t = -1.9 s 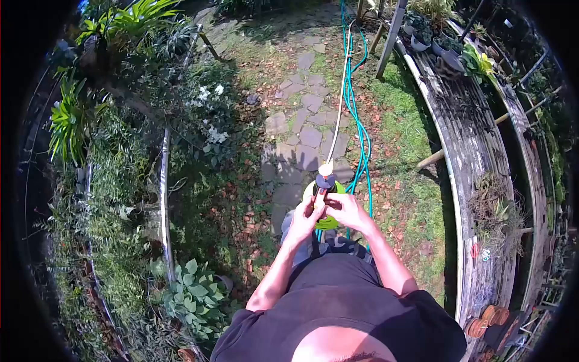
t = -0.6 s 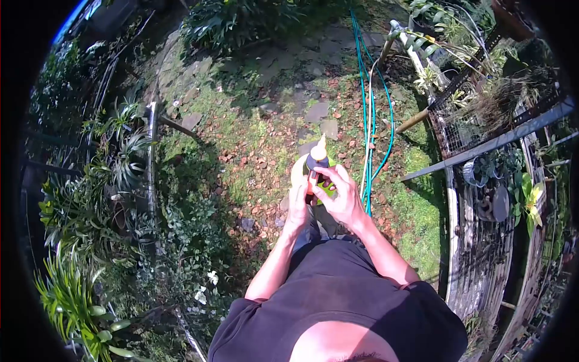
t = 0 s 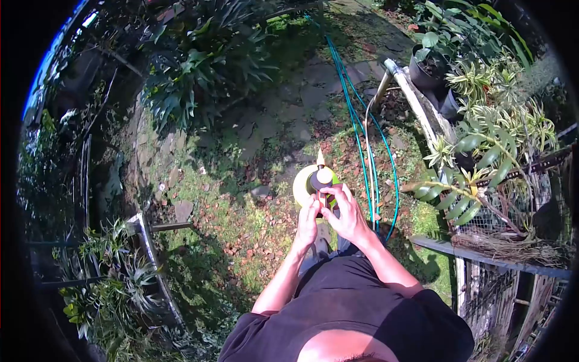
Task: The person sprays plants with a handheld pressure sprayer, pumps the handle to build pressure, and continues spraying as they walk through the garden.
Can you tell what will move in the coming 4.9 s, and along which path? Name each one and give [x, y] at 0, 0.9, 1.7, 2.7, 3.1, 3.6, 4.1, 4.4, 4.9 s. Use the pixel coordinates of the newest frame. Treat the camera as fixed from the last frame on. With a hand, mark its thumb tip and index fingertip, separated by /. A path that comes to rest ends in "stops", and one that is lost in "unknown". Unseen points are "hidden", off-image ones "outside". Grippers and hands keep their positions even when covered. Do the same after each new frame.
lime-green pressure sprayer: [316, 184] [335, 10] outside outside outside outside outside outside outside
left hand: [316, 202]/[323, 196] [337, 17]/[340, 18] outside outside outside outside outside outside outside
right hand: [323, 208]/[326, 188] [339, 14]/[342, 10] outside outside outside outside outside outside outside

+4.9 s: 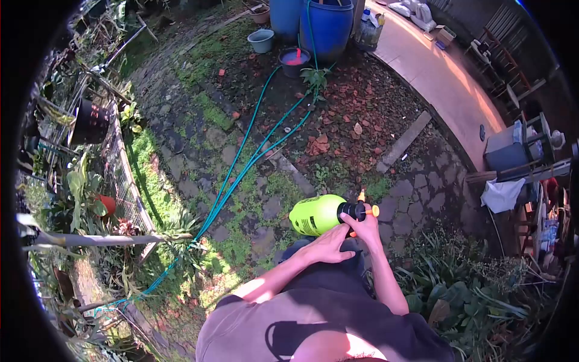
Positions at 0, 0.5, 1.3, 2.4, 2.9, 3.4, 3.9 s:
lime-green pressure sprayer: [327, 214] [351, 91] [324, 25] [312, 37] [295, 63] stops
left hand: [353, 254]/[352, 225] [326, 101]/[323, 100] [307, 36]/[317, 38] [307, 55]/[307, 52] [292, 81]/[293, 78] [288, 77]/[291, 72] [288, 78]/[294, 73]
right hand: [343, 216]/[356, 213] [366, 84]/[372, 78] [326, 14]/[328, 10] [313, 25]/[306, 23] [289, 49]/[290, 49] [286, 54]/[287, 51] [288, 55]/[287, 52]

